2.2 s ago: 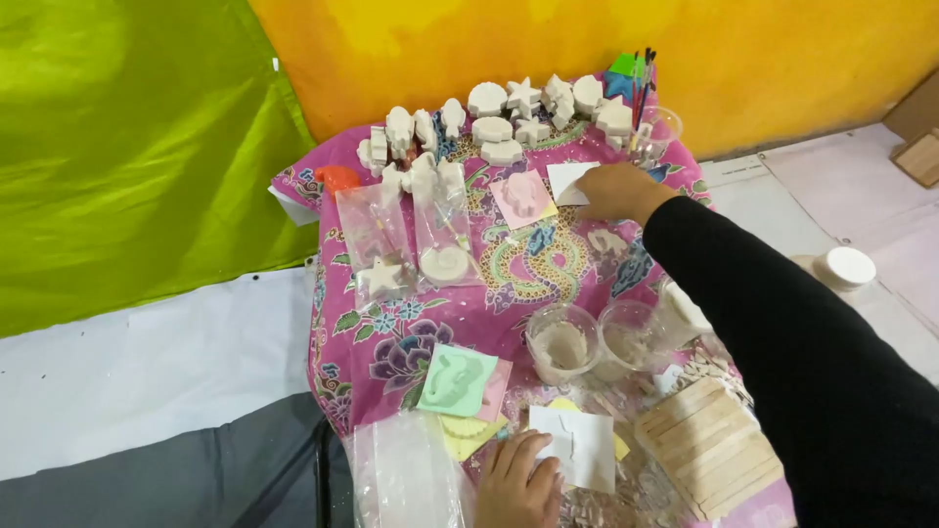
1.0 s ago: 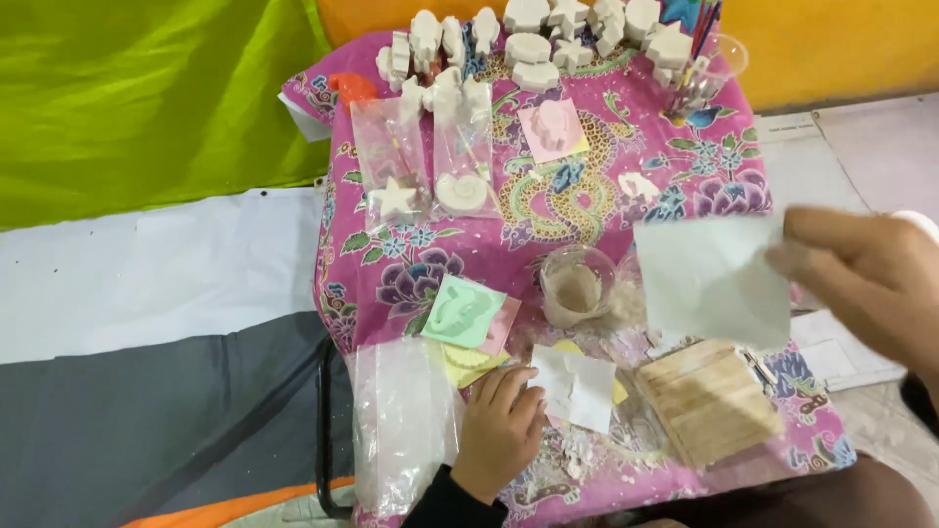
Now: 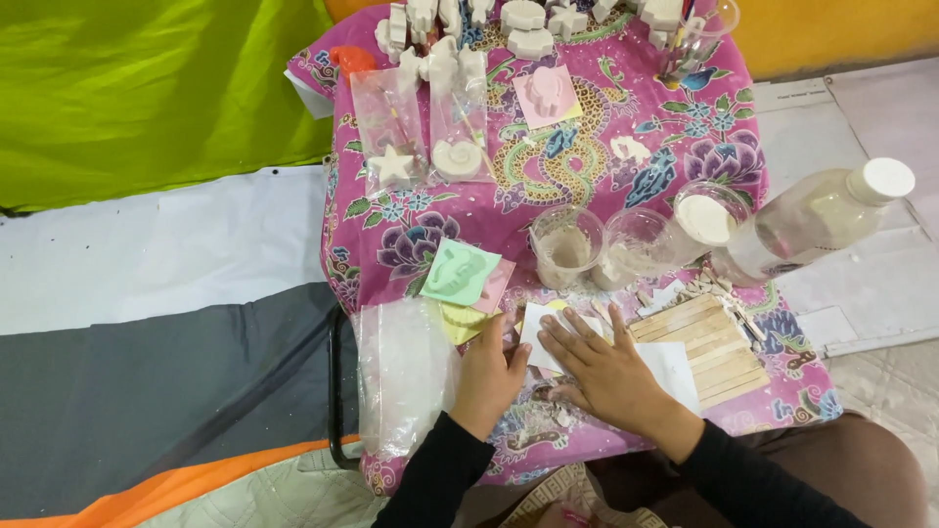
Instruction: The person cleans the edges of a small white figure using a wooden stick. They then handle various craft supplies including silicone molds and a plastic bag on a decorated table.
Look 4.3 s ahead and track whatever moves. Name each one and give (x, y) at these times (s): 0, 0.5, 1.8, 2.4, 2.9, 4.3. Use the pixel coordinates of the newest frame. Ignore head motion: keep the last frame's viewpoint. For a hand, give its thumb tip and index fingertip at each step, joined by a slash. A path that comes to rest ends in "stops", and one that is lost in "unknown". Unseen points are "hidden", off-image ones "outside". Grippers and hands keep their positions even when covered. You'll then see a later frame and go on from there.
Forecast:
creased white paper square: (558, 339) (558, 339) (561, 338) (556, 333) (561, 325) (592, 77)
yellow star-shaped silicone mold: (558, 308) (558, 308) (556, 307) (568, 322) (572, 325) (623, 51)
left hand: (528, 346)/(512, 316) (529, 344)/(529, 324) (547, 367)/(567, 332) (546, 362)/(563, 329) (549, 350)/(560, 322) (589, 67)/(586, 69)
right hand: (548, 392)/(539, 332) (547, 398)/(541, 338) (587, 326)/(581, 306) (608, 355)/(593, 301) (562, 350)/(612, 288) (630, 48)/(658, 26)

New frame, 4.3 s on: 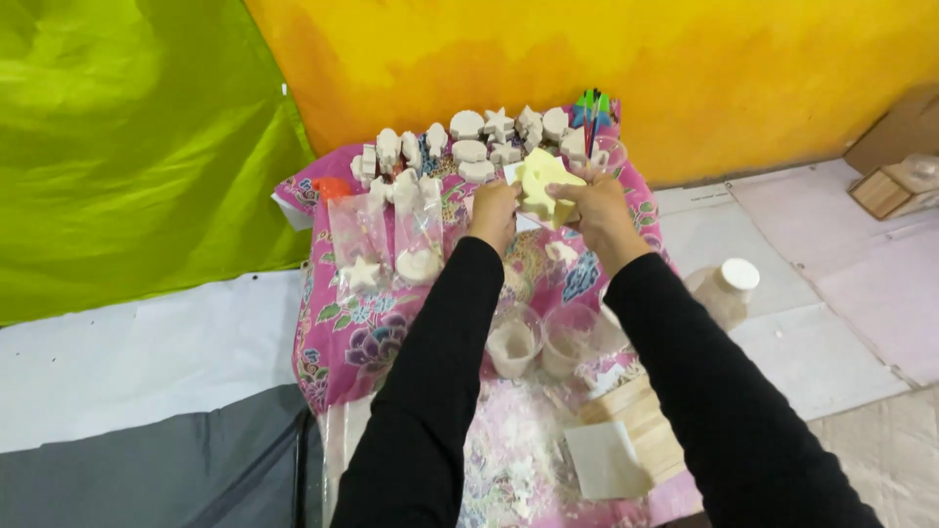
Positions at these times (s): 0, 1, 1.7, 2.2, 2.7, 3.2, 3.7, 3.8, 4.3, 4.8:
yellow star-shaped silicone mold: (546, 183) (551, 201) (544, 205) stops
stack of empty clear plastic bags: (346, 447) (346, 447) (346, 447) (346, 447) (346, 447) (346, 447) (346, 447) (346, 447) (379, 483) (397, 473)
left hand: (522, 194)/(521, 194) (530, 200)/(530, 204) (492, 236)/(487, 209) (421, 315)/(416, 286) (427, 377)/(429, 381) (490, 461)/(489, 460) (548, 503)/(547, 506) (549, 505)/(536, 521) (379, 477)/(338, 462) (411, 440)/(382, 419)
right hand: (545, 185)/(566, 168) (541, 205)/(556, 200) (544, 203)/(566, 202) (541, 209)/(548, 215) (546, 206)/(545, 203) (595, 429)/(613, 466) (621, 485)/(630, 486) (622, 483)/(633, 489) (602, 486)/(608, 494) (589, 481)/(602, 494)

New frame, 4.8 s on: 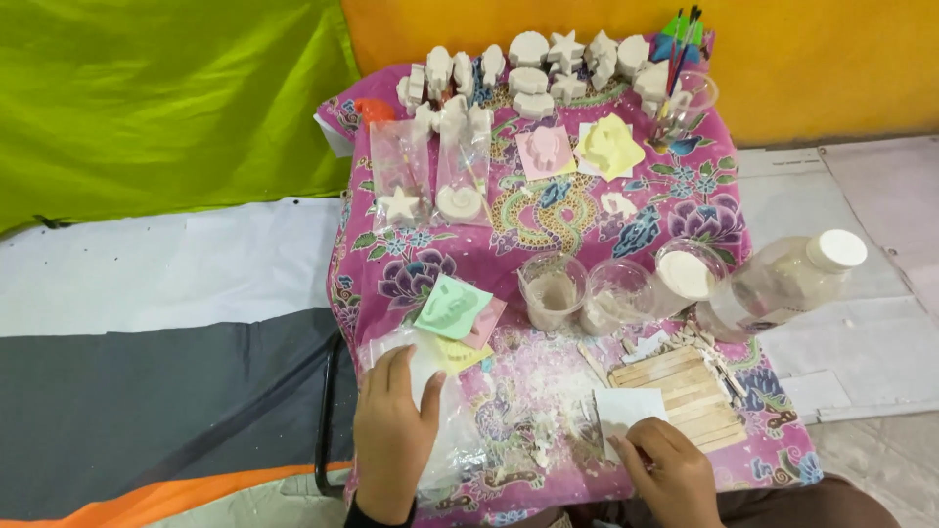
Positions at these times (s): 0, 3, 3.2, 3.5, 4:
stack of empty clear plastic bags: (425, 403) (405, 386) stops
small white plaster figure: (600, 51) (595, 6) (571, 27) (548, 200) (549, 394)
right hand: (617, 440)/(629, 455) (613, 21)/(622, 29) (592, 33)/(598, 39) (581, 211)/(574, 213) (574, 406)/(571, 386)

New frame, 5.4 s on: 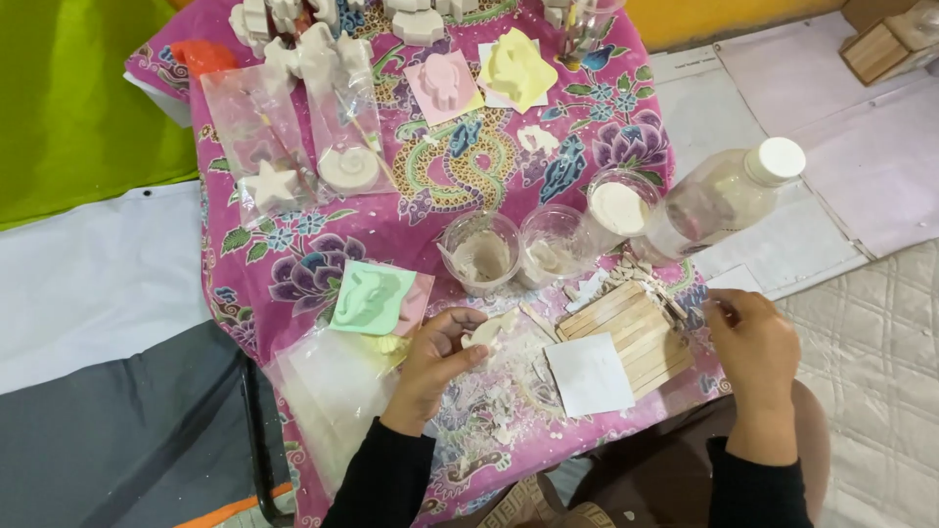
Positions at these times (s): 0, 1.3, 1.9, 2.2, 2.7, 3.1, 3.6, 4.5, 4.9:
wooden craft stick: hidden (594, 340) (541, 344) (539, 338) (540, 341) (536, 344) (539, 343) (523, 345) (506, 357)
left hand: (490, 349)/(485, 322) (485, 344)/(479, 310) (499, 346)/(495, 310) (507, 349)/(485, 302) (500, 351)/(468, 299) (495, 347)/(462, 310) (490, 349)/(482, 325) (493, 352)/(465, 318) (495, 353)/(453, 308)
right hand: (716, 306)/(707, 300) (603, 345)/(598, 335) (549, 355)/(535, 335) (550, 357)/(533, 332) (550, 365)/(542, 331) (547, 370)/(539, 335) (549, 365)/(543, 332) (531, 370)/(528, 337) (518, 382)/(513, 351)

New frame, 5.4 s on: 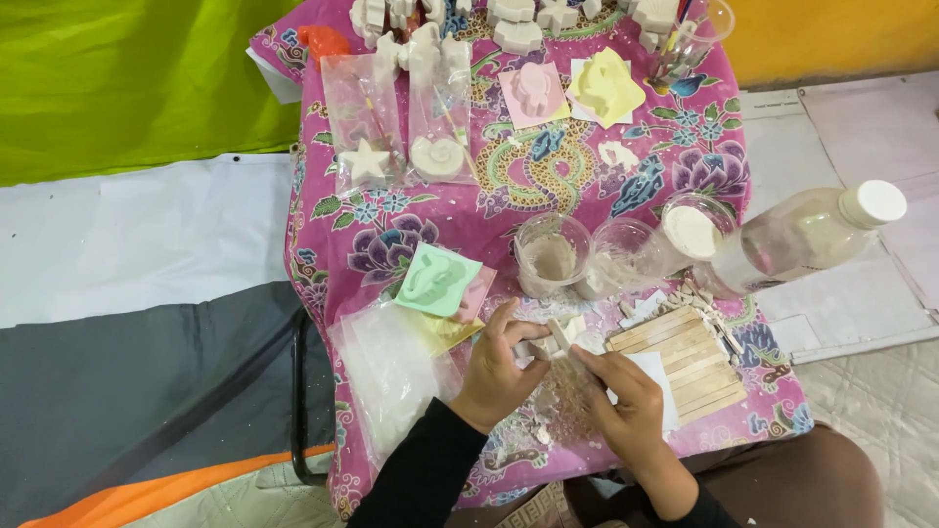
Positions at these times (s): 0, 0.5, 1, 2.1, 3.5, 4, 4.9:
wooden craft stick: (569, 352) (588, 337) (580, 349) (596, 332) (553, 350) (558, 343) (567, 337)
left hand: (544, 352)/(515, 303) (542, 351)/(532, 313) (557, 347)/(558, 343) (562, 354)/(555, 353) (543, 351)/(524, 328) (548, 349)/(523, 322) (544, 347)/(536, 328)
right hand: (583, 375)/(578, 348) (599, 368)/(600, 333) (593, 377)/(589, 345) (607, 365)/(608, 331) (562, 381)/(564, 348) (573, 373)/(571, 347) (577, 374)/(580, 340)

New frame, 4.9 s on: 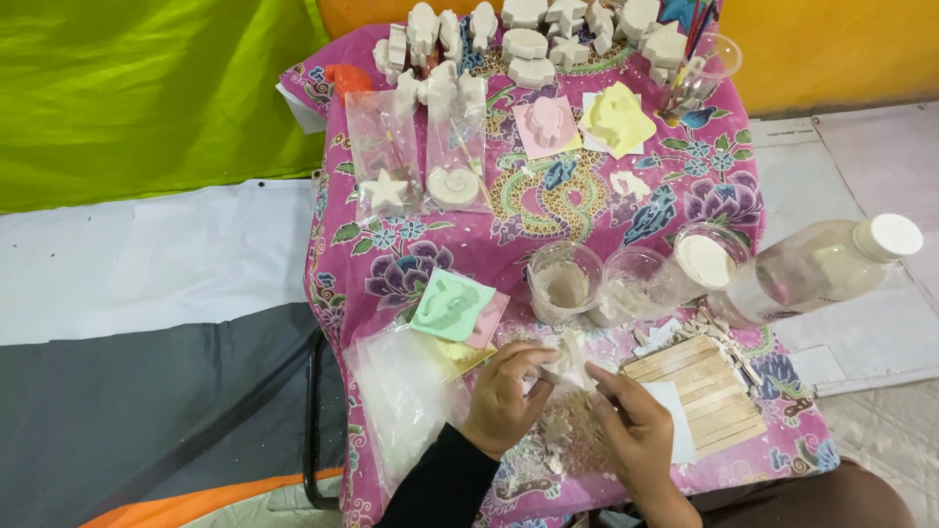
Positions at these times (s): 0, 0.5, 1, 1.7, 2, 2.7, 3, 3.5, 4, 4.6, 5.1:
small white plaster figure: (566, 364) (568, 361) (573, 363) (557, 355) (557, 357) (556, 352) (556, 346) (561, 351) (556, 335) (558, 342) (560, 346)
wooden craft stick: (580, 364) (569, 371) (603, 345) (565, 367) (558, 373) (583, 351) (577, 355) (585, 351) (563, 362) (581, 357) (576, 350)
left hand: (556, 374)/(548, 355) (559, 375)/(549, 361) (559, 375)/(536, 368) (557, 372)/(518, 358) (548, 372)/(522, 355) (561, 370)/(516, 355) (560, 364)/(514, 344) (564, 379)/(557, 332) (556, 365)/(540, 320) (557, 368)/(544, 323) (538, 351)/(559, 335)
right hand: (590, 402)/(593, 367) (578, 405)/(578, 375) (610, 380)/(616, 346) (583, 397)/(576, 368) (569, 407)/(568, 373) (594, 383)/(595, 356) (582, 388)/(588, 361) (597, 380)/(597, 352) (573, 400)/(570, 371) (586, 391)/(590, 360) (600, 374)/(590, 354)

